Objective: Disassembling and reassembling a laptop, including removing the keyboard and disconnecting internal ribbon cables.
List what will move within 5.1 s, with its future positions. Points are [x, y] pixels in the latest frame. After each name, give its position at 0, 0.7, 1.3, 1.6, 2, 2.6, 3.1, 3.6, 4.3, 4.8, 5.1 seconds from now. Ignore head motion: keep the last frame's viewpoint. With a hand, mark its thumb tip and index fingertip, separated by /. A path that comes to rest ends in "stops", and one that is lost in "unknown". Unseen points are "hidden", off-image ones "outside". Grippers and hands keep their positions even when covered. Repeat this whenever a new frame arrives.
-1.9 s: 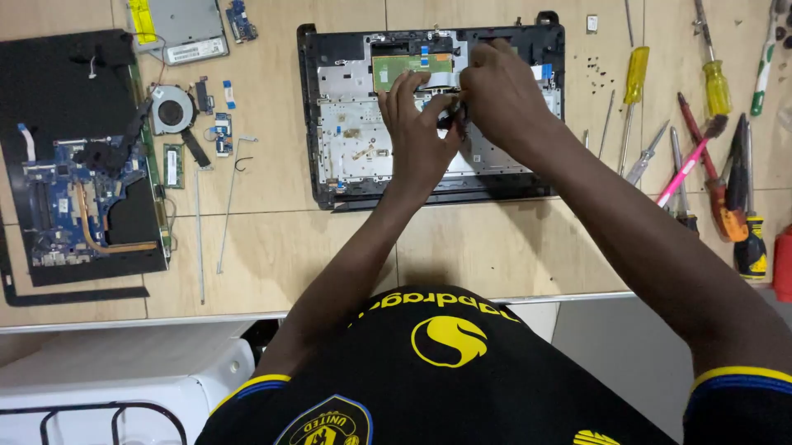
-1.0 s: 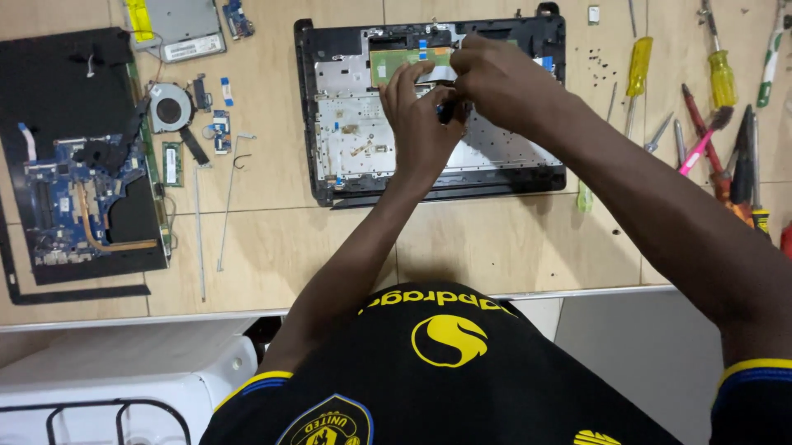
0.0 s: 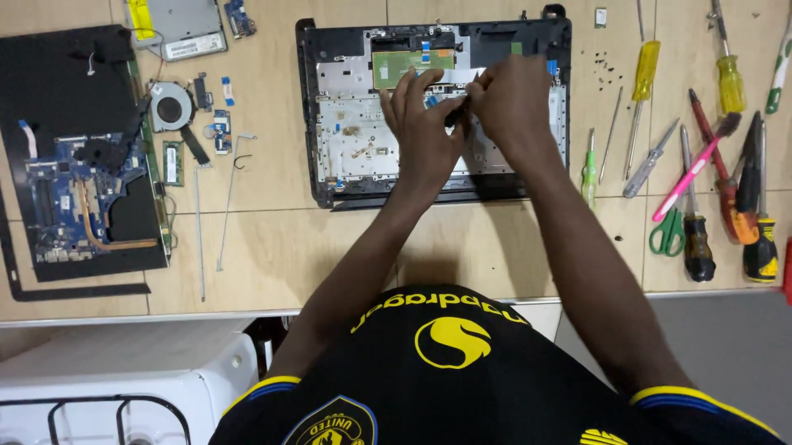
small green-handled screwdriver: [590, 173] [590, 173] [590, 173] [590, 173] [607, 188] [524, 165] [513, 92] [506, 86] [481, 82] [472, 91] [477, 91]
left hand: [463, 118]/[467, 104] [462, 112]/[465, 106] [493, 121]/[494, 93] [571, 181]/[577, 170] [580, 177]/[587, 161] [469, 121]/[469, 119] [459, 110]/[459, 95] [458, 108]/[460, 102] [456, 116]/[462, 104] [449, 113]/[459, 98] [449, 113]/[460, 99]
right hand: [468, 87]/[471, 92] [513, 74]/[511, 71] [603, 134]/[608, 129] [595, 174]/[611, 169] [600, 196]/[618, 180] [512, 176]/[521, 155] [507, 92]/[516, 84] [495, 85]/[506, 82] [498, 86]/[486, 85] [489, 80]/[483, 86] [475, 88]/[523, 101]

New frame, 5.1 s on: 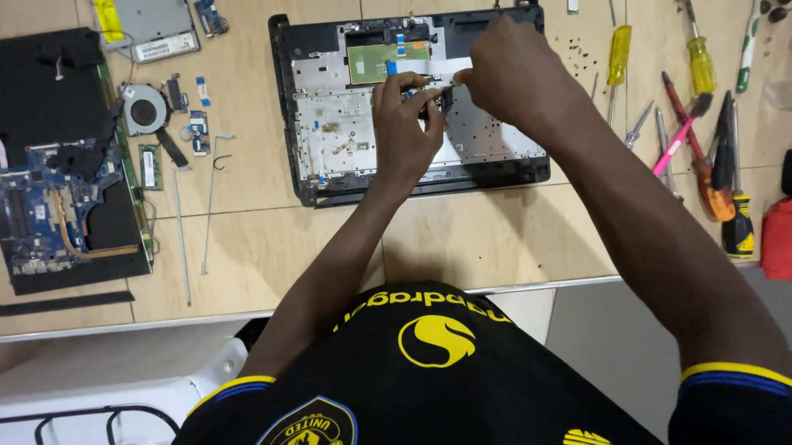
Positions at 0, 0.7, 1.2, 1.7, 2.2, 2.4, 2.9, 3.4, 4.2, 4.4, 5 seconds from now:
small green-handled screwdriver: [455, 82] [451, 82] [447, 82] [451, 82] [453, 78] [454, 76] [456, 72] [452, 85] hidden hidden [513, 56]
left hand: [428, 104]/[438, 90] [440, 101]/[441, 85] [438, 97]/[438, 87] [440, 106]/[439, 88] [427, 104]/[437, 91] [431, 103]/[437, 88] [441, 96]/[440, 87] [440, 96]/[440, 88] [435, 100]/[440, 91] [433, 105]/[440, 97] [408, 104]/[403, 75]
right hand: [453, 78]/[501, 90] [454, 68]/[465, 75] [446, 33]/[477, 31] [453, 73]/[450, 67] [447, 93]/[436, 49] [443, 73]/[438, 55] [489, 73]/[459, 56] [455, 49]/[460, 45] [450, 61]/[463, 71] [450, 65]/[475, 88] [524, 61]/[525, 63]

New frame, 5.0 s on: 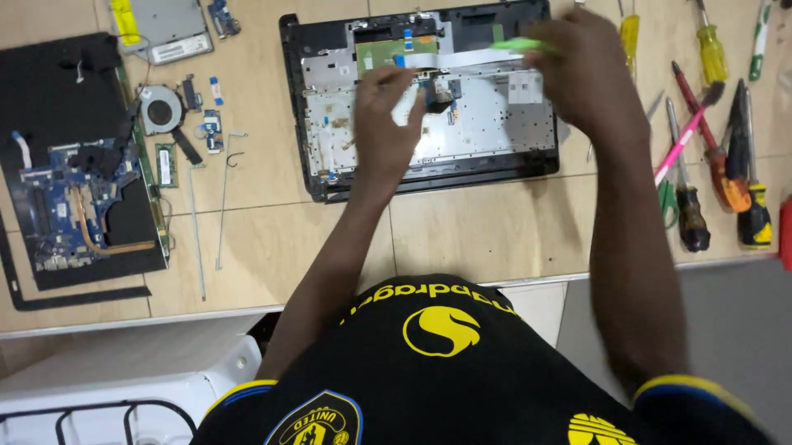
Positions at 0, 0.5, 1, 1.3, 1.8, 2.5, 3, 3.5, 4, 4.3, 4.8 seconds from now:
small green-handled screwdriver: [520, 46] [583, 106] [581, 109] [490, 67] [490, 31] [508, 39] [507, 41] [508, 42] [498, 56] [481, 78] [445, 67]
left hand: [416, 96]/[411, 68] [359, 133]/[300, 101] [360, 118]/[330, 83] [412, 76]/[405, 54] [403, 78]/[389, 29] [377, 90]/[379, 73] [450, 257]/[488, 196] unknown
right hand: [531, 50]/[532, 52] [563, 111]/[557, 134] [549, 108]/[568, 102] [464, 84]/[475, 61] [453, 45]/[457, 37] [462, 52]/[486, 62] [467, 52]/[490, 61] [466, 53]/[496, 64] [459, 67]/[470, 66] [452, 76]/[466, 82] [444, 77]/[452, 75]

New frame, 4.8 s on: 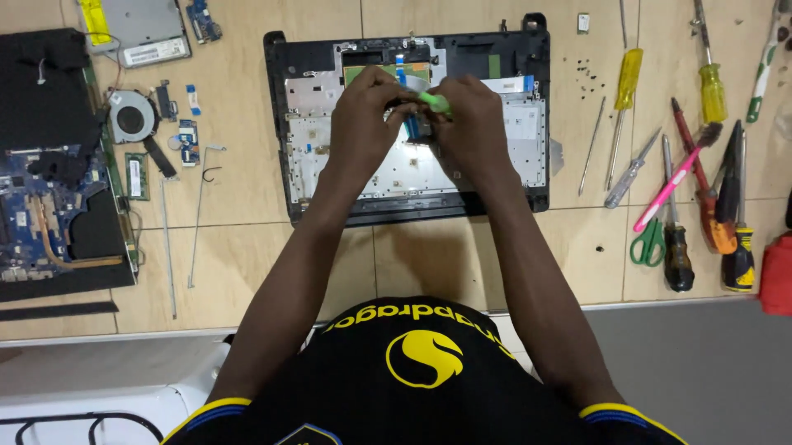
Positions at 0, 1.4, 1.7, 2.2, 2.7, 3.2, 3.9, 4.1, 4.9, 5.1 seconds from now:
small green-handled screwdriver: [431, 100] [533, 93] [548, 89] [554, 91] [568, 102] [566, 127] [549, 149] [551, 135] [376, 203] [361, 203]
left hand: [415, 109]/[408, 100] [477, 95]/[482, 76] [518, 93]/[520, 68] [525, 103]/[519, 81] [501, 77]/[505, 49] [518, 167]/[518, 147] [321, 168]/[268, 142] [318, 166]/[275, 143] [336, 202]/[330, 195] [341, 208]/[339, 202]
right hand: [430, 110]/[437, 110] [523, 88]/[531, 99] [537, 86]/[535, 91] [538, 92]/[535, 100] [548, 106]/[551, 95] [544, 131]/[552, 125] [537, 154]/[536, 153] [545, 143]/[536, 156] [378, 202]/[363, 196] [368, 204]/[351, 199]

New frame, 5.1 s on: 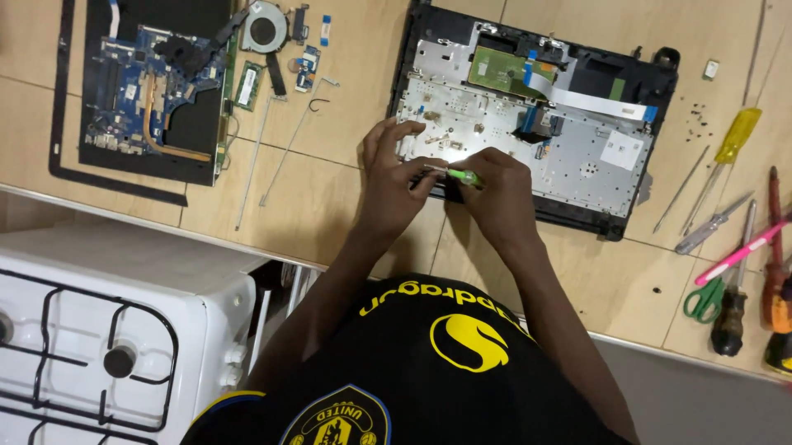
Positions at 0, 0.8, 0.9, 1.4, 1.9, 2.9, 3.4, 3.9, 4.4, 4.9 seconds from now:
small green-handled screwdriver: [458, 174] [455, 160] [456, 160] [457, 159] [453, 110] [573, 147] [565, 132] [605, 154] [575, 131] [597, 129]
left hand: [439, 173]/[443, 166] [420, 116]/[422, 108] [413, 115]/[416, 110] [409, 126]/[412, 122] [412, 87]/[415, 73] [534, 132]/[559, 80] [530, 123]/[537, 114] [572, 122]/[581, 58] [535, 89]/[546, 70] [536, 91]/[537, 71]
right hand: [462, 178]/[451, 167] [449, 166]/[458, 166] [447, 166]/[460, 171] [446, 165]/[456, 163] [447, 119]/[453, 119] [541, 112]/[549, 102] [545, 123]/[554, 115] [561, 125]/[576, 113] [548, 128]/[568, 108] [577, 115]/[587, 108]

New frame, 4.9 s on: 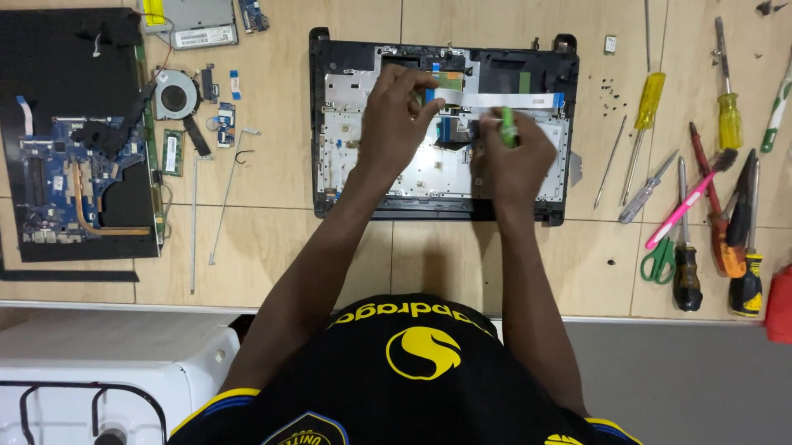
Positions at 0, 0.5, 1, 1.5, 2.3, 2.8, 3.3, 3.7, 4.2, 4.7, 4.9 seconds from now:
small green-handled screwdriver: [507, 126] [605, 144] [585, 146] [596, 149] [342, 81] [204, 45] [345, 114] [604, 164] [609, 157] [493, 44] [387, 15]
laptop keyboard and palmrest assembly: [443, 129] [443, 129] [440, 130] [450, 125] [181, 160] [200, 165] [208, 152] stops
laptop bottom case with metallic lining: hidden hidden hidden hidden [439, 137] [439, 137] [439, 137] [438, 135] [439, 130] [311, 139] [260, 159]
left hand: [441, 103]/[436, 84] [353, 145]/[307, 119] [353, 142]/[306, 133] [338, 149]/[299, 133] [232, 253]/[184, 286] [236, 265]/[200, 279] [302, 206]/[250, 181] [347, 153]/[304, 123] [320, 121]/[315, 108] [212, 225]/[193, 196] [201, 275]/[183, 255]
right hand: [485, 117]/[494, 108] [583, 160]/[589, 133] [570, 161]/[550, 142] [577, 150]/[565, 131] unknown

